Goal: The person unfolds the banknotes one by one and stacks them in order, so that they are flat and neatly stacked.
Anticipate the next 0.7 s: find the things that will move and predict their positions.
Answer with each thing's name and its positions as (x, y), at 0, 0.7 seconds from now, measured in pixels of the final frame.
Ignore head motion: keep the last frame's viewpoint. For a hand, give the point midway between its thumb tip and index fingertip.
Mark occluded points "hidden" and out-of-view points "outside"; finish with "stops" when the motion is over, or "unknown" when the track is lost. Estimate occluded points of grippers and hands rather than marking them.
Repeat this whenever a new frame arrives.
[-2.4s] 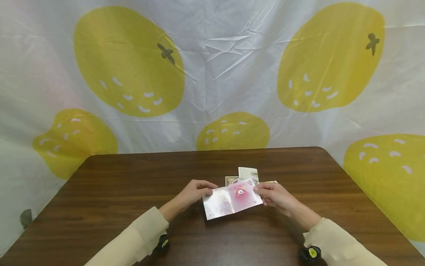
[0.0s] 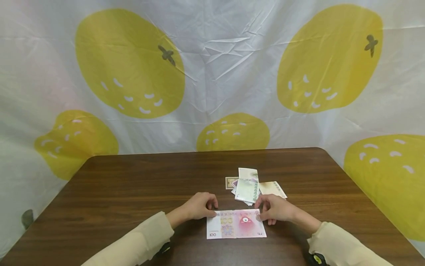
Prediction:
left hand: (218, 207) (225, 190)
right hand: (257, 209) (261, 186)

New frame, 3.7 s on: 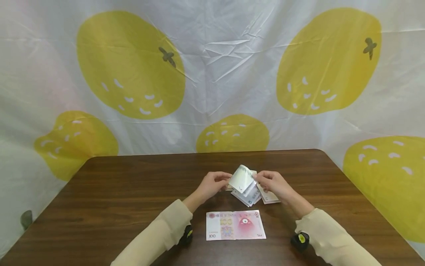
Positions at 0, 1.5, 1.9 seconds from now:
green 50 banknote: (242, 180) (237, 195) (237, 209)
left hand: (232, 177) (221, 181) (220, 195)
right hand: (254, 177) (254, 182) (252, 194)

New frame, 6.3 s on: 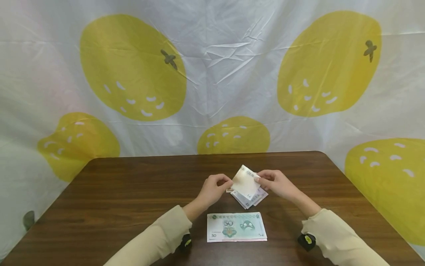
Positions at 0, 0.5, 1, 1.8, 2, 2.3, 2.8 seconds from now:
tan 20 banknote: (246, 182) (245, 184) (246, 184) (238, 180) (237, 178) (236, 187) (238, 206)
left hand: (234, 181) (234, 181) (237, 185) (231, 186) (229, 184) (222, 172) (221, 190)
right hand: (255, 177) (255, 178) (253, 177) (254, 176) (254, 177) (254, 180) (253, 193)

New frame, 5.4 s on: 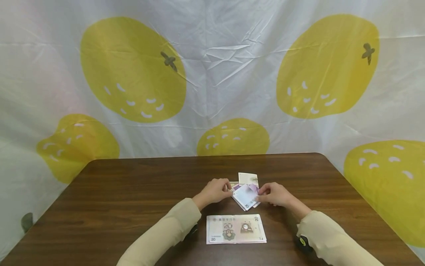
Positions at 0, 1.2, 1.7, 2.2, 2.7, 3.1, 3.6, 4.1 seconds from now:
blue 10 banknote: (245, 197) (243, 189) (239, 173) (239, 178) (239, 181) (236, 183) (235, 186) (238, 202)
left hand: (232, 189) (233, 188) (232, 181) (230, 175) (231, 179) (228, 180) (220, 175) (220, 186)
right hand: (257, 193) (253, 183) (250, 179) (252, 179) (251, 179) (251, 179) (253, 178) (254, 187)

